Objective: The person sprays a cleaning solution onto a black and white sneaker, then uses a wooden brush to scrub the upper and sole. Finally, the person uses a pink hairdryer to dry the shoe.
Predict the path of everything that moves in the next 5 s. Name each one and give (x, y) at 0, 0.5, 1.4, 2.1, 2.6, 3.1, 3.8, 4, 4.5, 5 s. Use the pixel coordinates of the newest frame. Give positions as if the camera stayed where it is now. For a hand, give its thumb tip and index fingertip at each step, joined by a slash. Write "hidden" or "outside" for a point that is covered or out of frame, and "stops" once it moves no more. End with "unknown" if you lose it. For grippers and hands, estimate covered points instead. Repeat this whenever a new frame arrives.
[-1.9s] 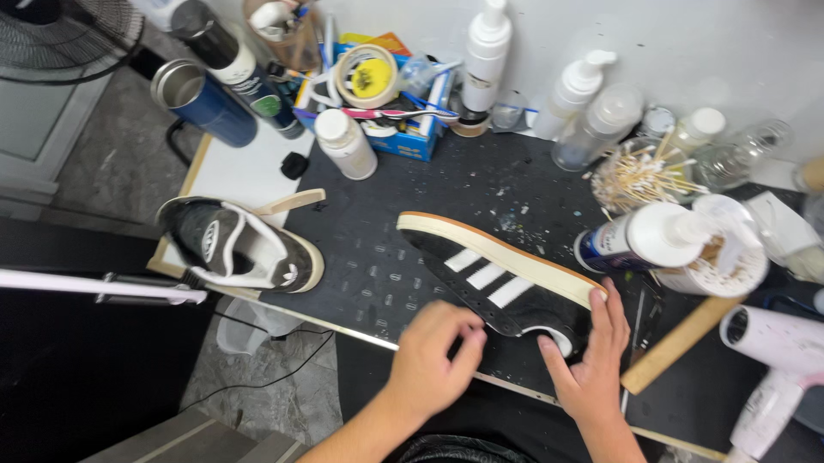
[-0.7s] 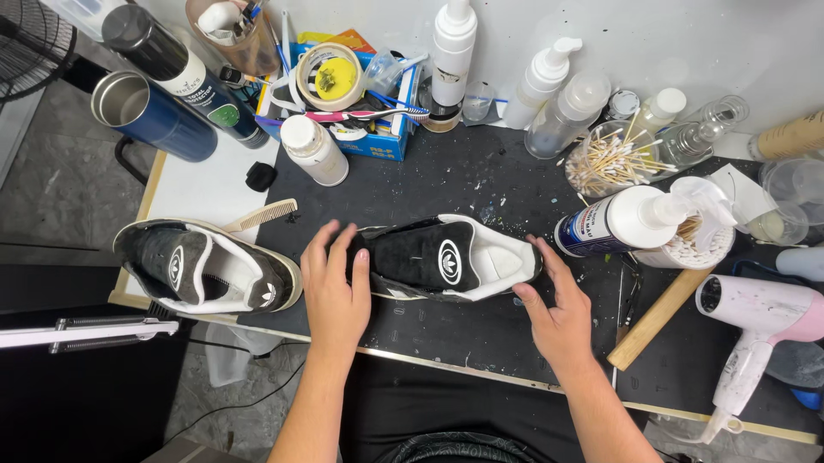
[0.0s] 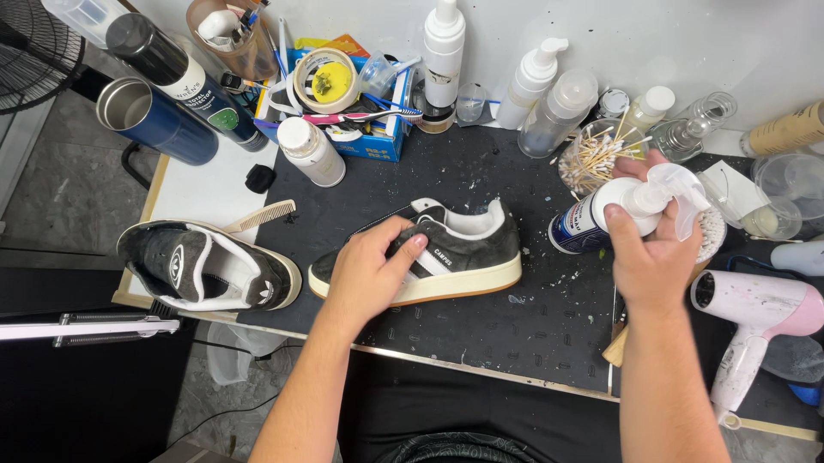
black and white sneaker: (422, 257) (424, 259) (429, 248) (412, 227) (413, 229) (412, 230) (413, 232) (413, 232) (417, 230) (441, 234)
white spray bottle with blue label: (610, 215) (614, 254) (620, 265) (581, 353) (537, 356) (535, 355) (535, 352) (535, 351) (533, 355) (571, 355)
left hand: (421, 242)/(416, 240) (439, 314)/(453, 220) (433, 287)/(423, 237) (445, 270)/(438, 246) (448, 273)/(442, 247) (448, 274)/(442, 248) (445, 275)/(440, 250) (444, 275)/(439, 252) (433, 261)/(419, 243) (454, 207)/(445, 190)
right hand: (612, 209)/(660, 159) (614, 233)/(658, 210) (601, 276)/(615, 205) (567, 304)/(549, 271) (531, 292)/(511, 278) (527, 296)/(508, 280) (530, 283)/(509, 270) (536, 283)/(512, 267) (544, 301)/(517, 270) (553, 314)/(537, 289)

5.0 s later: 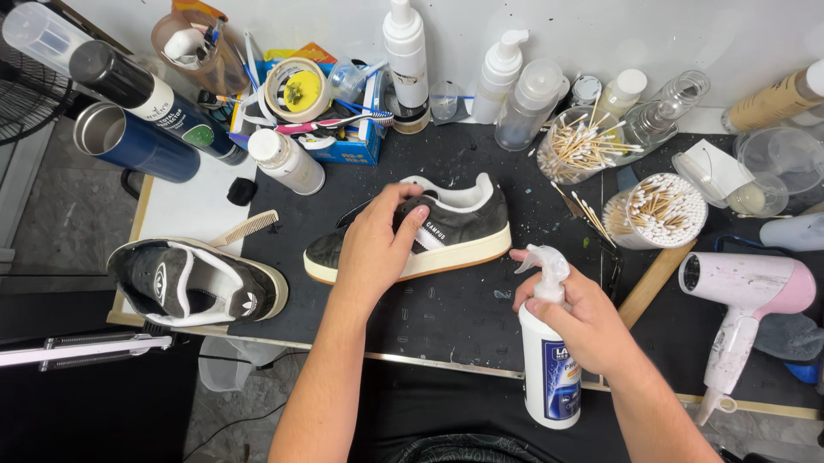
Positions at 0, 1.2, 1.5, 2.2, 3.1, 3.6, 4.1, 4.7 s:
white spray bottle with blue label: (551, 347) (545, 331) (544, 327) (546, 326) (545, 313) (541, 319) (514, 335) (518, 373)
left hand: (424, 207)/(416, 190) (429, 199)/(419, 183) (429, 198)/(420, 184) (428, 196)/(421, 182) (421, 196)/(418, 186) (421, 196)/(418, 186) (437, 210)/(432, 209) (430, 262)/(424, 251)
right hand: (534, 306)/(518, 282) (528, 271)/(517, 244) (532, 267)/(520, 242) (531, 263)/(517, 244) (531, 253)/(519, 231) (521, 268)/(512, 241) (484, 293)/(479, 266) (485, 339)/(478, 302)

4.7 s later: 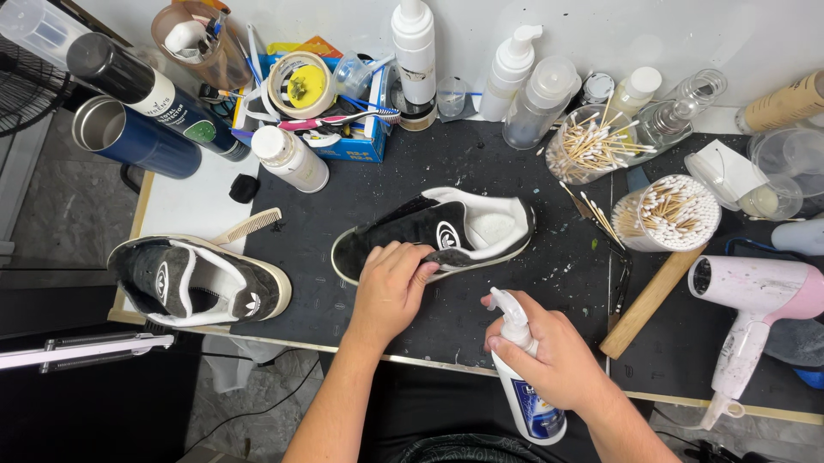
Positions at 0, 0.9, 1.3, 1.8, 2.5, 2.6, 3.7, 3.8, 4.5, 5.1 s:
black and white sneaker: (434, 237) (441, 221) (444, 222) (445, 218) (443, 212) stops
white spray bottle with blue label: (528, 377) (533, 326) (536, 323) (542, 325) (530, 316) (531, 317) (500, 302) (501, 300) (539, 322) (541, 327)
left hand: (438, 263)/(432, 252) (434, 206)/(418, 198) (456, 277)/(428, 189) (456, 272)/(428, 176) (459, 268)/(428, 178) (459, 267)/(428, 178) (463, 268)/(417, 191) stops
right hand: (494, 342)/(486, 304) (506, 281)/(501, 249) (512, 277)/(507, 244) (522, 281)/(517, 249) (512, 273)/(507, 236) (512, 273)/(505, 238) (472, 254)/(466, 228) (474, 255)/(468, 225) (516, 277)/(506, 246) (519, 281)/(511, 248)

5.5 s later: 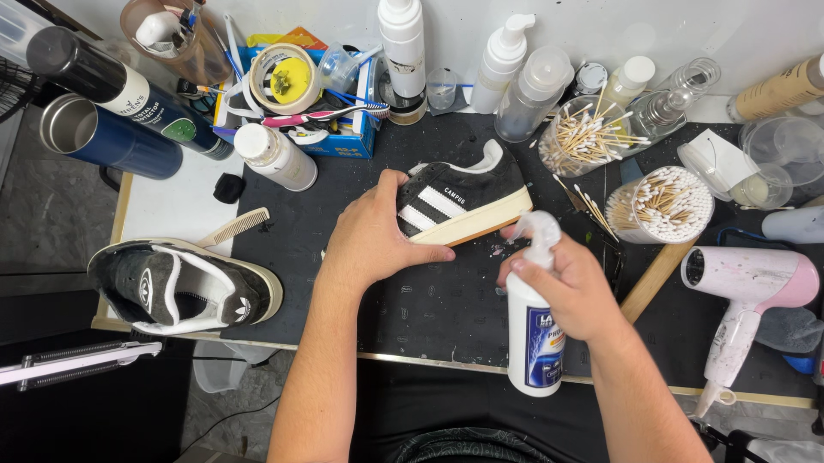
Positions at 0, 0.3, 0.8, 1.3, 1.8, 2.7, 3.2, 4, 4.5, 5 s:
white spray bottle with blue label: (536, 316) (547, 310) (550, 305) (557, 307) (565, 310) (537, 299) (520, 302) (487, 292) (494, 290) (503, 309)
right hand: (516, 267)/(507, 240) (528, 263)/(526, 232) (541, 279)/(552, 209) (533, 256)/(525, 231) (536, 251)/(532, 230) (508, 256)/(504, 222) (486, 262)/(480, 228) (453, 247)/(451, 220) (461, 243)/(461, 216) (454, 283)/(454, 245)

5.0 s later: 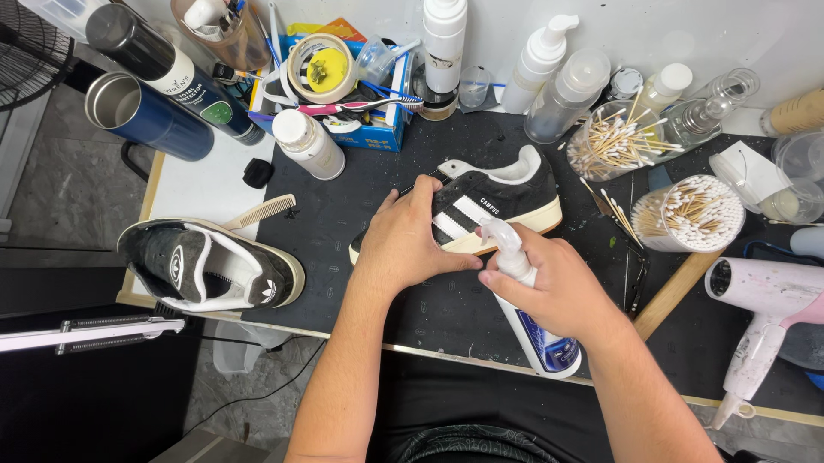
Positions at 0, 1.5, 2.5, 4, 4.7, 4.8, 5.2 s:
black and white sneaker: (462, 210) (468, 211) (489, 223) (486, 226) (488, 223) (486, 222) (482, 218)
white spray bottle with blue label: (533, 309) (557, 326) (567, 358) (588, 361) (585, 332) (578, 336) (556, 327)
left hand: (477, 266)/(437, 188) (480, 268)/(439, 189) (456, 260)/(441, 229) (411, 235)/(429, 229) (405, 253)/(384, 226) (412, 239)/(382, 197) (418, 244)/(380, 195)
right hand: (485, 280)/(486, 243) (522, 287)/(518, 254) (568, 310)/(550, 274) (580, 309)/(579, 267) (568, 287)/(560, 265) (556, 291)/(548, 255) (527, 284)/(520, 251)

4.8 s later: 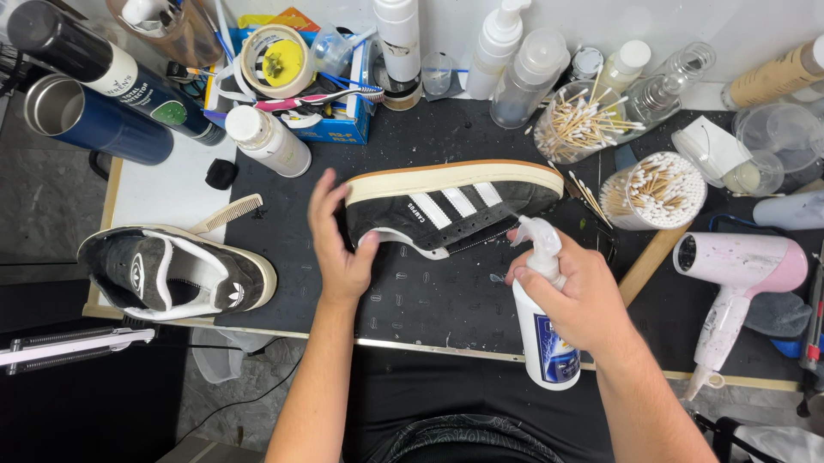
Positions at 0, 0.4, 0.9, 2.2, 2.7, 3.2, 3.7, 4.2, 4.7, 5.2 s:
white spray bottle with blue label: (546, 315) (524, 307) (512, 296) (524, 335) (534, 331) (535, 334) (545, 328) (555, 322) (557, 317) (562, 315)
right hand: (523, 271)/(514, 236) (494, 266)/(487, 234) (482, 255)/(474, 227) (480, 306)/(475, 268) (497, 294)/(490, 262) (495, 297)/(488, 269) (509, 287)/(501, 257) (531, 274)/(522, 246) (533, 270)/(526, 242) (533, 266)/(531, 237)

